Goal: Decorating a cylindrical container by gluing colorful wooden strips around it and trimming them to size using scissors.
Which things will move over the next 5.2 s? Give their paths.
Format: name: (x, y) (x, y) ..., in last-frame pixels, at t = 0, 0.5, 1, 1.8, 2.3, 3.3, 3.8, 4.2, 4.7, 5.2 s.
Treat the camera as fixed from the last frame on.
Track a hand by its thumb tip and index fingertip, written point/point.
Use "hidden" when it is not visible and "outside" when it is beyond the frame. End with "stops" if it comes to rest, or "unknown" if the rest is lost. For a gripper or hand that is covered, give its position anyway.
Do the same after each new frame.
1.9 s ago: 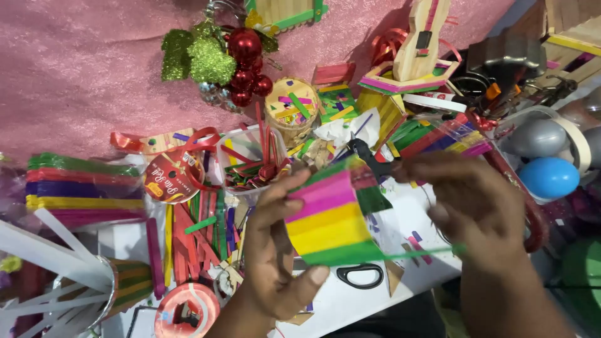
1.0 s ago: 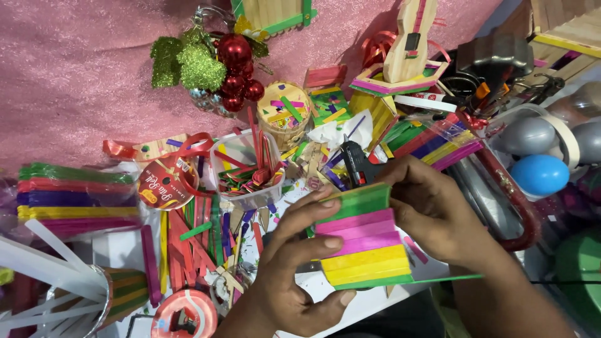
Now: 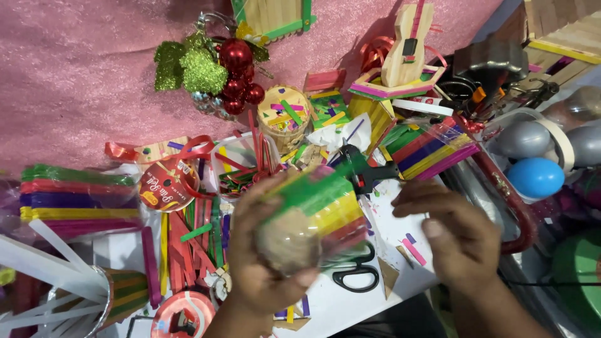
cylindrical container covered in colorful sticks: (312, 222) (291, 226) (263, 234) (304, 246) (326, 267) (330, 264) (323, 262) (302, 239) (305, 217) (347, 207)
black-handled scissors: (346, 267) (342, 280) (358, 277) (410, 238) (392, 249) (397, 248) (394, 235) (376, 289) (350, 274) (359, 272)
left hand: (310, 271)/(277, 202) (234, 261)/(254, 179) (190, 233)/(246, 177) (242, 218)/(287, 197) (283, 224)/(311, 218) (294, 218)/(322, 226) (274, 222)/(318, 215) (245, 214)/(281, 196) (241, 231)/(263, 182) (325, 266)/(296, 218)
right hand: (428, 221)/(404, 212) (347, 280)/(338, 260) (379, 294)/(354, 264) (439, 285)/(386, 233) (414, 287)/(375, 250) (406, 279)/(378, 246) (391, 261)/(379, 228) (379, 298)/(342, 269) (344, 269)/(336, 254) (395, 214)/(348, 173)

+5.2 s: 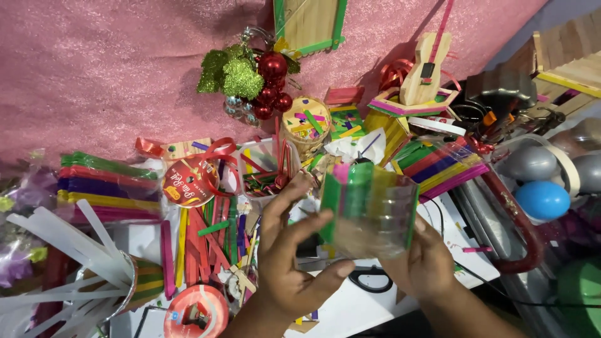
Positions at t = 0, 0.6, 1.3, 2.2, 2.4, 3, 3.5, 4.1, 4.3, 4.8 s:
cylindrical container covered in colorful sticks: (368, 210) (357, 225) (357, 224) (335, 250) (322, 265) stops
yellow craft stick: hidden hidden hidden hidden hidden hidden hidden (170, 251) (141, 241) (163, 260)
yellow craft stick: hidden hidden hidden hidden hidden hidden hidden hidden (141, 241) (158, 255)
left hand: (348, 261)/(326, 214) (375, 281)/(324, 209) (366, 255)/(338, 203) (256, 196)/(237, 155) (248, 198)/(244, 163) (257, 324)/(259, 323) (210, 312)/(212, 308) (190, 301)/(190, 298) (174, 304)/(180, 292) (190, 269)/(206, 253)
right hand: (414, 220)/(369, 180) (401, 214)/(354, 197) (400, 220)/(359, 174) (352, 287)/(342, 222) (358, 297)/(347, 216) (242, 236)/(229, 247) (188, 234)/(168, 237) (185, 235)/(174, 235) (159, 241)/(157, 239) (175, 237)/(168, 245)

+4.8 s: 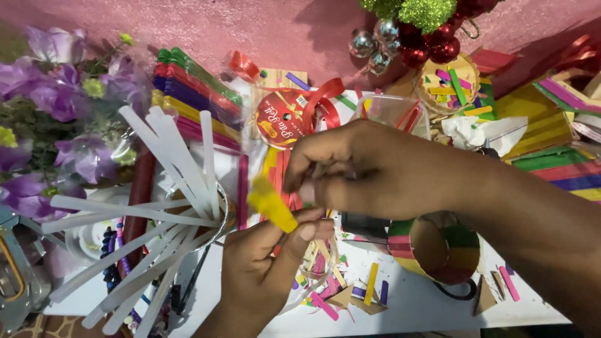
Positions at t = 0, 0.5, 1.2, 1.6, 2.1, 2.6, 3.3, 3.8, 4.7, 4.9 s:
yellow craft stick: (274, 208) (180, 246) (153, 261) (153, 269) (155, 274) (145, 275) (147, 277) (173, 272) (271, 134) (394, 170)
yellow craft stick: (269, 201) (176, 233) (153, 259) (152, 267) (154, 272) (145, 273) (147, 275) (174, 270) (267, 125) (402, 162)
yellow craft stick: hidden hidden hidden hidden (263, 212) (264, 210) (279, 200) (240, 177) (373, 203) (455, 205)
red Pita Roll ribbon spool: (285, 117) (285, 117) (290, 120) (297, 121) (299, 119) (303, 120) (303, 120) (306, 119) (310, 128) (310, 128)
left hand: (308, 230)/(319, 214) (256, 242)/(271, 210) (236, 259)/(261, 236) (236, 263)/(259, 241) (237, 264)/(262, 243) (232, 264)/(258, 246) (235, 264)/(260, 246) (247, 268)/(267, 265) (333, 202)/(348, 200) (387, 228)/(400, 249)
right hand: (308, 190)/(293, 197) (296, 205)/(267, 188) (282, 188)/(274, 189) (293, 191)/(281, 192) (273, 184)/(274, 187) (283, 181)/(279, 182) (279, 174)/(277, 184) (293, 181)/(281, 174) (397, 242)/(394, 235) (445, 257)/(444, 243)

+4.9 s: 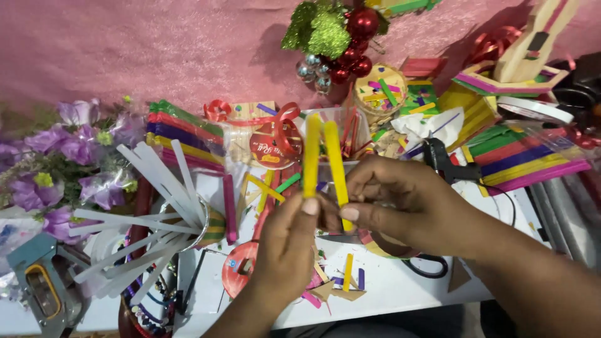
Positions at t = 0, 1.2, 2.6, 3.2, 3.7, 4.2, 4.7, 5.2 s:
cylindrical container covered in colorful sticks: (393, 240) (393, 240) (397, 225) (371, 122) (350, 109) stops
black-handled scissors: (423, 264) (423, 264) (429, 260) (407, 244) (429, 267) (480, 253) (464, 260) (458, 262)
yellow craft stick: (311, 160) (398, 187) (430, 261) (384, 116) (348, 95) (414, 212) (440, 230) (435, 234)
yellow craft stick: (313, 152) (467, 142) (483, 215) stops
yellow craft stick: (337, 174) (466, 210) (566, 241) stops
left hand: (308, 203)/(330, 221) (409, 237)/(414, 215) (402, 270)/(383, 265) (356, 153)/(343, 154) (345, 140)/(324, 144) (401, 226)/(419, 234) (430, 240)/(420, 239) (433, 238)/(422, 248)
right hand: (347, 216)/(346, 206) (449, 195)/(469, 157) (424, 266)/(422, 242) (422, 271)/(410, 233) (457, 297)/(433, 256) (467, 293)/(464, 250) (446, 296)/(450, 248) (450, 302)/(439, 254)

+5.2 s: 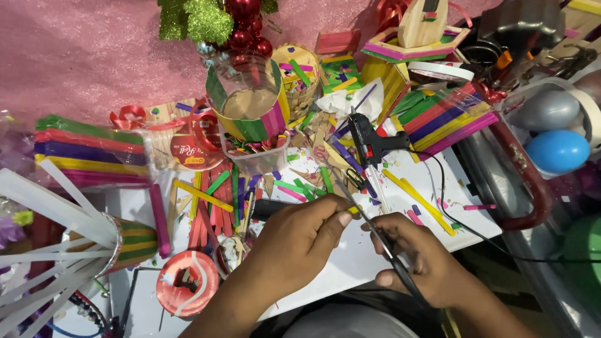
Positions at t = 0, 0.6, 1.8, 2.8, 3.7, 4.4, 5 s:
black-handled scissors: (377, 235) (376, 232) (365, 230) (369, 236) (371, 239) (381, 230) (380, 228)
yellow craft stick: (350, 211) (353, 204) (318, 179) (336, 192) (292, 179) (321, 206) (321, 210)
yellow craft stick: (397, 183) (397, 183) (403, 184) (346, 205) (316, 174) (347, 194) (345, 200)
left hand: (346, 216)/(342, 227) (348, 207)/(337, 231) (315, 191)/(330, 180) (341, 197)/(352, 198) (301, 183)/(312, 186) (335, 204)/(340, 191) (339, 207)/(345, 198)
right hand: (379, 274)/(370, 228) (372, 265)/(366, 231) (414, 203)/(418, 192) (362, 230)/(360, 223) (389, 272)/(379, 233) (384, 270)/(372, 231) (383, 269)/(370, 229)

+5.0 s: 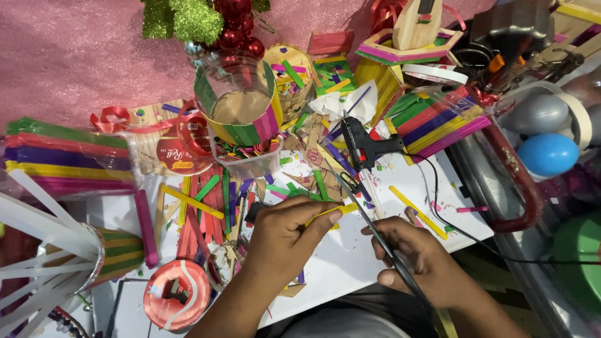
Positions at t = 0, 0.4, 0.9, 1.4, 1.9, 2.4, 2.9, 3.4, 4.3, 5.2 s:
black-handled scissors: (377, 235) (378, 236) (381, 231) (352, 241) (355, 240) (365, 247) (353, 242) (401, 226) (373, 228) (366, 242)
yellow craft stick: (317, 217) (321, 213) (315, 199) (325, 186) (311, 189) (312, 212) (267, 197) (293, 217) (313, 224) (281, 205)
yellow craft stick: (345, 209) (345, 209) (336, 194) (333, 182) (313, 184) (315, 208) (269, 196) (296, 214) (316, 222) (283, 202)
yellow craft stick: (419, 211) (419, 211) (419, 211) (419, 211) (411, 194) (336, 231) (288, 185) (321, 206) (340, 217) (314, 190)
left hand: (336, 214)/(341, 204) (335, 214)/(341, 202) (323, 202)/(330, 193) (315, 200)/(330, 172) (327, 196)/(338, 191) (339, 208)/(348, 211) (288, 191)/(299, 214) (319, 212)/(327, 186) (334, 221)/(342, 227) (305, 197)/(318, 179)
right hand: (380, 276)/(366, 234) (376, 268)/(367, 236) (375, 260)/(383, 229) (367, 264)/(362, 231) (422, 208)/(423, 202) (364, 243)/(362, 232) (378, 275)/(367, 241) (396, 273)/(386, 231) (374, 272)/(374, 226) (386, 275)/(376, 244)

